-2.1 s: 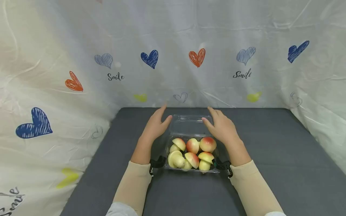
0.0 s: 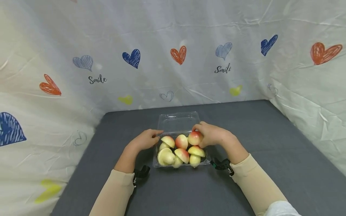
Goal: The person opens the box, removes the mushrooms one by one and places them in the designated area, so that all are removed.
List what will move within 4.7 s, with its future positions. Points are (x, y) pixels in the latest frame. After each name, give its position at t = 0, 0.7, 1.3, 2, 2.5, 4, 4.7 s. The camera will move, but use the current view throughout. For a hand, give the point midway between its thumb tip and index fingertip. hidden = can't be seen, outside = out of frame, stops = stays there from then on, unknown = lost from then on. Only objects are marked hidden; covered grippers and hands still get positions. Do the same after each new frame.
red and yellow toy mushroom: (195, 139) (193, 135) (194, 130) (198, 122) (205, 119) (220, 121) (218, 128)
right hand: (196, 139) (193, 135) (192, 131) (198, 122) (204, 119) (219, 119) (218, 125)

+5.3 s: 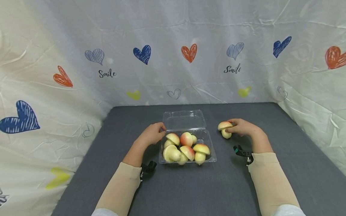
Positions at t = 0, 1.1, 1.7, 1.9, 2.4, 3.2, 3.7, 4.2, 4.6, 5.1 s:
red and yellow toy mushroom: (201, 152) (201, 152) (201, 152) (201, 152) (201, 152) (200, 152) (200, 152) (200, 149) (200, 143) (202, 137)
right hand: (225, 126) (227, 119) (222, 117) (219, 118) (203, 129) (199, 149) (202, 152) (201, 149) (201, 142) (202, 135)

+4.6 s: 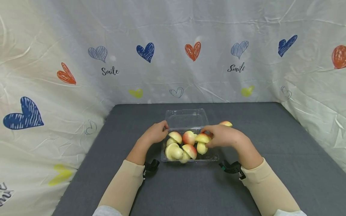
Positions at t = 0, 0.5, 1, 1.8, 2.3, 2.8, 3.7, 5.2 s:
red and yellow toy mushroom: (203, 142) (205, 136) (210, 131) (219, 127) (226, 123) (233, 121) (243, 121) (242, 126)
right hand: (203, 141) (205, 134) (210, 131) (219, 126) (226, 123) (233, 120) (244, 119) (244, 125)

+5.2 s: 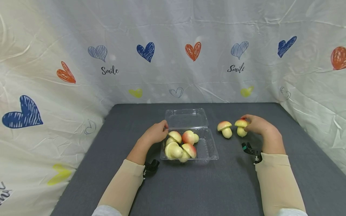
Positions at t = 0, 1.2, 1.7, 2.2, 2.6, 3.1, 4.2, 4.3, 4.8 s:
right hand: (243, 125) (240, 124) (243, 119) (239, 115) (228, 115) (216, 119) (195, 136) (194, 138) (190, 153)

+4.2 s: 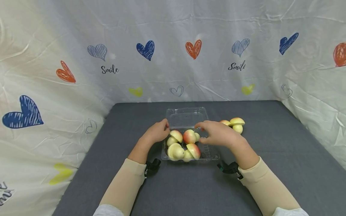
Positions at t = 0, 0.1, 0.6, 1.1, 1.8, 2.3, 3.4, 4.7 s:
red and yellow toy mushroom: (192, 152) (192, 152) (192, 152) (191, 153) (196, 149) (199, 146) (207, 134) (228, 122)
right hand: (196, 134) (195, 137) (191, 152) (192, 154) (200, 149) (201, 142) (209, 132) (229, 121)

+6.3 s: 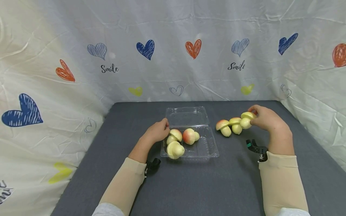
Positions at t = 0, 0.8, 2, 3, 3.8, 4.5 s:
right hand: (249, 117) (255, 119) (251, 121) (239, 111) (218, 115) (203, 125)

